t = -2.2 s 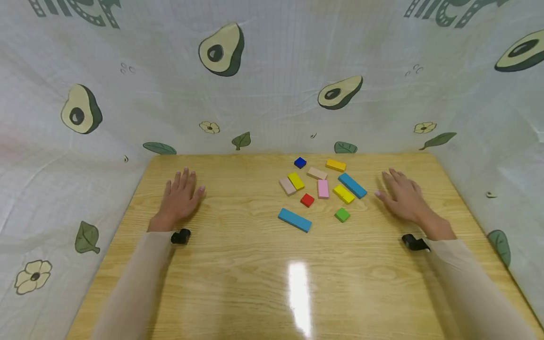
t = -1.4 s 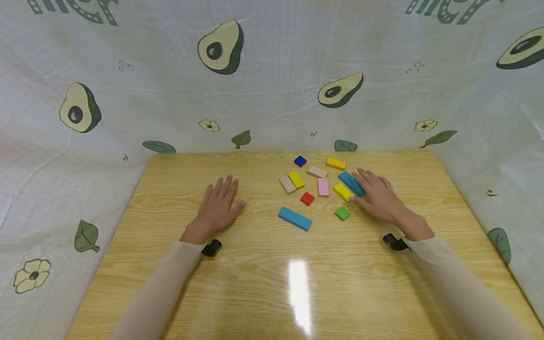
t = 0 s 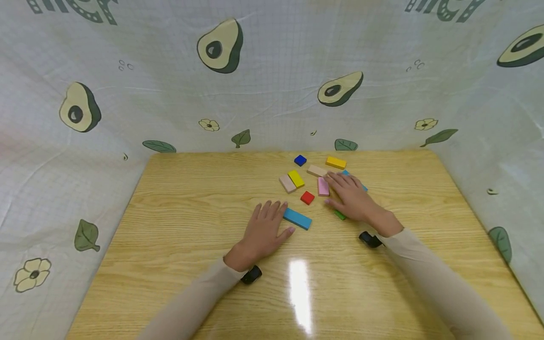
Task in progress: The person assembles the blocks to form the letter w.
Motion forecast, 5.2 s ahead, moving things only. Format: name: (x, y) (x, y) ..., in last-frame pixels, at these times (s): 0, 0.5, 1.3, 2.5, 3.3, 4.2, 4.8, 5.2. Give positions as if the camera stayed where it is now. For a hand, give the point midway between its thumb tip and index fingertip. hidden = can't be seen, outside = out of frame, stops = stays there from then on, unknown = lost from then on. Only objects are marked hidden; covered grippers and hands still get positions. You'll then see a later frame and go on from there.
long light blue block: (296, 218) (296, 218) (296, 220) (263, 208) (234, 205) stops
left hand: (291, 218) (299, 221) (302, 226) (268, 213) (238, 209) stops

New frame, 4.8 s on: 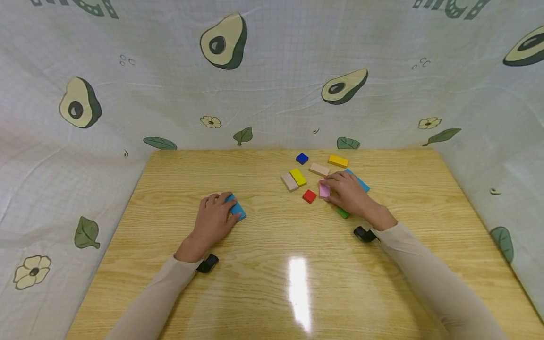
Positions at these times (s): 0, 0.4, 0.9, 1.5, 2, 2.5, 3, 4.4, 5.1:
pink block: (324, 189) (322, 186) (304, 184) (275, 184) (254, 183) (240, 182) (229, 182) stops
right hand: (326, 191) (324, 188) (305, 186) (275, 185) (252, 184) (237, 182) (226, 183) (221, 185) (242, 190)

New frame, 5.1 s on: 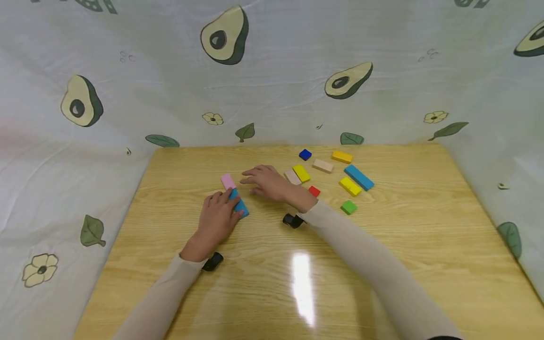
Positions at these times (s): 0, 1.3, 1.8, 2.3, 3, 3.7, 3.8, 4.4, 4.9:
small red square block: (314, 192) (314, 192) (314, 192) (313, 193) (303, 197) (278, 207) (275, 208) (262, 216) (258, 218)
right hand: (245, 187) (318, 192) (319, 194) (315, 195) (304, 199) (278, 210) (275, 211) (261, 217) (257, 220)

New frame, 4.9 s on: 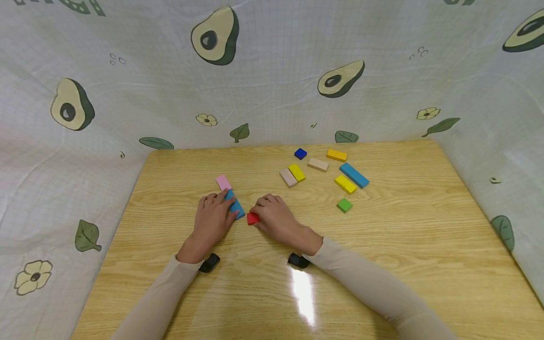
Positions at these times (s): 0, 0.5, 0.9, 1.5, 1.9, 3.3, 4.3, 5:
plain wooden block: (288, 178) (288, 178) (288, 178) (288, 178) (288, 178) (280, 190) (265, 203) (262, 203)
right hand: (252, 220) (251, 221) (250, 219) (282, 188) (290, 180) (277, 191) (261, 204) (258, 206)

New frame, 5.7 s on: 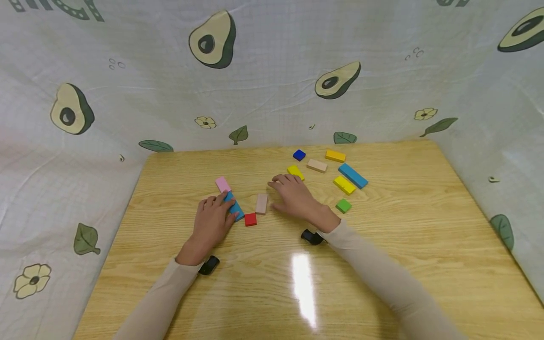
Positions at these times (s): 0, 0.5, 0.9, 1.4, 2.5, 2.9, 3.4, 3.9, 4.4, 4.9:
yellow block: (296, 173) (296, 173) (294, 175) (293, 177) (265, 181) stops
left hand: (235, 209) (235, 210) (235, 209) (235, 209) (235, 209) (235, 209) (235, 209) (248, 203) (268, 197) (269, 199)
right hand: (271, 196) (295, 178) (296, 176) (293, 177) (264, 183) (263, 184) (264, 185) (279, 172) (298, 157) (298, 157)

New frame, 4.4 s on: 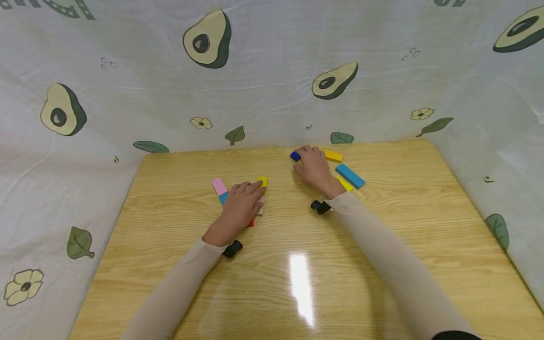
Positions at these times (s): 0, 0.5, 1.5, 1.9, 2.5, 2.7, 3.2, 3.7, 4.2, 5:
small dark blue square block: (296, 156) (295, 156) (283, 162) (274, 171) (271, 173) stops
right hand: (296, 158) (295, 157) (283, 161) (274, 170) (270, 173) (276, 172) (308, 179) (329, 190) (338, 201) (343, 209)

